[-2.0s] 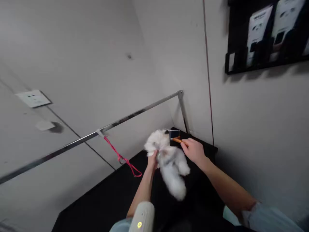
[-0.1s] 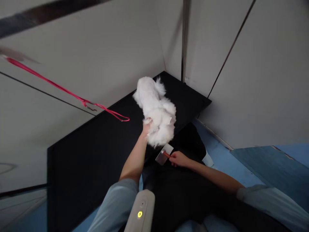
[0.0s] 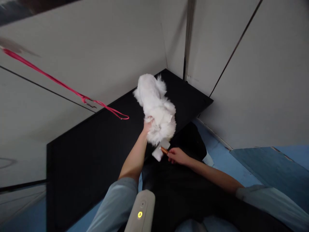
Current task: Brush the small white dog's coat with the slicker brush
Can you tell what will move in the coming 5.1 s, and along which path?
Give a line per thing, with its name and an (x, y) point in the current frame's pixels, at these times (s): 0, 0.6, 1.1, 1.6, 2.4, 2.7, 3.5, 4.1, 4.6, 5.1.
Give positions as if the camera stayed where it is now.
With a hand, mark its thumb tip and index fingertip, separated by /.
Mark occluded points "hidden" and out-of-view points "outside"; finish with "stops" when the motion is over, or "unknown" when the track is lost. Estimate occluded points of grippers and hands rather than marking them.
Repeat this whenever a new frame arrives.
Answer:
slicker brush with orange handle: (163, 150) (166, 150) (165, 139) (165, 153) (166, 154) (173, 135) (168, 124) (162, 112) (159, 126) (150, 134)
small white dog: (155, 108) (155, 106) (156, 103) (157, 103) (157, 103) (161, 96) (156, 95) (158, 101) (154, 107) (151, 112)
left hand: (156, 118)/(151, 120) (157, 118)/(152, 119) (160, 123)/(154, 124) (159, 121)/(153, 122) (154, 117)/(150, 118) (161, 112)/(157, 112) (138, 81)/(137, 83) (150, 113)/(143, 111) (133, 119)/(126, 129) (127, 133)/(119, 142)
right hand: (167, 151)/(167, 154) (164, 153)/(165, 153) (162, 154)/(164, 154) (163, 158)/(165, 158) (166, 161)/(170, 161) (171, 148)/(174, 150) (169, 93)/(166, 95) (151, 112)/(148, 113) (162, 128)/(160, 124) (159, 132)/(152, 128)

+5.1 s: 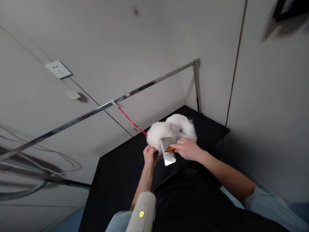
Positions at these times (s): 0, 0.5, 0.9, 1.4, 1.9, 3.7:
slicker brush with orange handle: (169, 150) (171, 155) (176, 141) (155, 146) (168, 142) (149, 140)
small white dog: (171, 134) (172, 136) (166, 138) (161, 143) (161, 147) (150, 142)
left hand: (155, 146)/(149, 152) (154, 151)/(149, 157) (143, 148)/(138, 154) (138, 163)/(135, 168) (138, 169)/(134, 174) (136, 122)/(128, 125)
right hand: (176, 149)/(171, 146) (176, 156)/(172, 154) (177, 142)/(173, 140) (166, 141)/(161, 139) (167, 144)/(165, 144) (150, 151)/(150, 156)

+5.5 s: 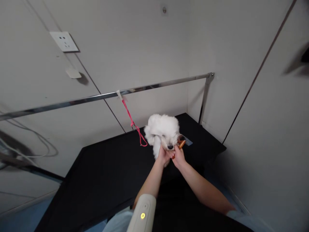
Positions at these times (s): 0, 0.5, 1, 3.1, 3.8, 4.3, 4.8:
slicker brush with orange handle: (182, 143) (187, 151) (184, 174) (178, 144) (166, 174) (171, 137) (170, 147)
small white dog: (162, 134) (159, 142) (155, 149) (154, 148) (163, 139) (165, 145) (165, 141)
right hand: (174, 144)/(177, 149) (179, 153)/(182, 158) (188, 181)/(188, 176) (166, 147)/(169, 150) (172, 170)/(166, 177) (165, 157)/(160, 152) (165, 158)/(162, 148)

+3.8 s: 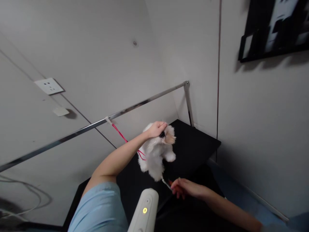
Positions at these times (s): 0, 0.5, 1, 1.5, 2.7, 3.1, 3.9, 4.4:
slicker brush with orange handle: (168, 184) (164, 146) (166, 155) (164, 150) (167, 149) (168, 141) (167, 143) (163, 152)
small white dog: (156, 150) (159, 154) (160, 151) (161, 148) (168, 154) (167, 151) (165, 144) hidden
left hand: (168, 123)/(160, 130) (172, 125)/(164, 132) (172, 128)/(165, 133) (174, 124)/(165, 130) (177, 121)/(166, 126) (175, 118)/(167, 124) (173, 114)/(165, 119) unknown
right hand: (173, 178)/(170, 186) (163, 166)/(157, 162) (163, 168)/(159, 158) (162, 165)/(158, 157) (168, 163)/(161, 156) (168, 153)/(167, 140) (163, 148)/(165, 151) (161, 151)/(162, 154)

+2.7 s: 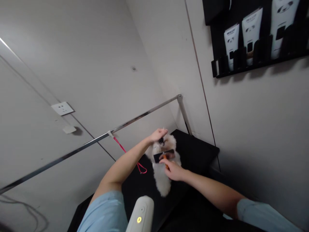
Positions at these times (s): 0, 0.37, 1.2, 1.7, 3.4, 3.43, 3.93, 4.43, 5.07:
slicker brush with orange handle: (165, 157) (165, 150) (165, 152) (161, 161) (162, 146) (162, 148) (160, 165) (160, 150) (161, 160)
small white dog: (163, 161) (164, 159) (162, 153) hidden (161, 155) stops
left hand: (169, 130)/(162, 136) (169, 128)/(163, 134) (168, 124)/(161, 129) unknown
right hand: (166, 171)/(159, 165) (166, 161)/(164, 149) (160, 157)/(162, 160) (159, 160)/(160, 163) (159, 157)/(159, 158) (159, 157)/(159, 159) (157, 164)/(159, 166) (158, 159)/(159, 160) (158, 162)/(160, 164)

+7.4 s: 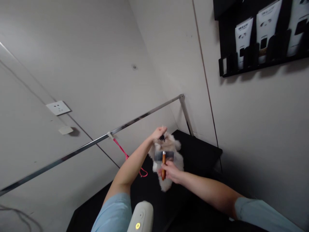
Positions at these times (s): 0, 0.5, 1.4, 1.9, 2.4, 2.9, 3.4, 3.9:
slicker brush with orange handle: (164, 159) (164, 167) (165, 150) (162, 158) (160, 168) (195, 175) (166, 171) (166, 179)
small white dog: (166, 159) (166, 158) (164, 155) (157, 163) (157, 166) (163, 171) (163, 180) (163, 181)
left hand: (170, 127)/(162, 133) (170, 128)/(162, 134) (153, 133)/(150, 141) (131, 159)/(134, 164) (142, 173)/(142, 184) (167, 202)/(168, 212) (170, 222)/outside (180, 231)/outside
right hand: (160, 165)/(161, 168) (161, 168)/(162, 170) (169, 156)/(171, 159) (165, 160)/(166, 164) (167, 164)/(167, 167) (196, 184)/(195, 179) (163, 172)/(165, 170) (164, 177)/(165, 174)

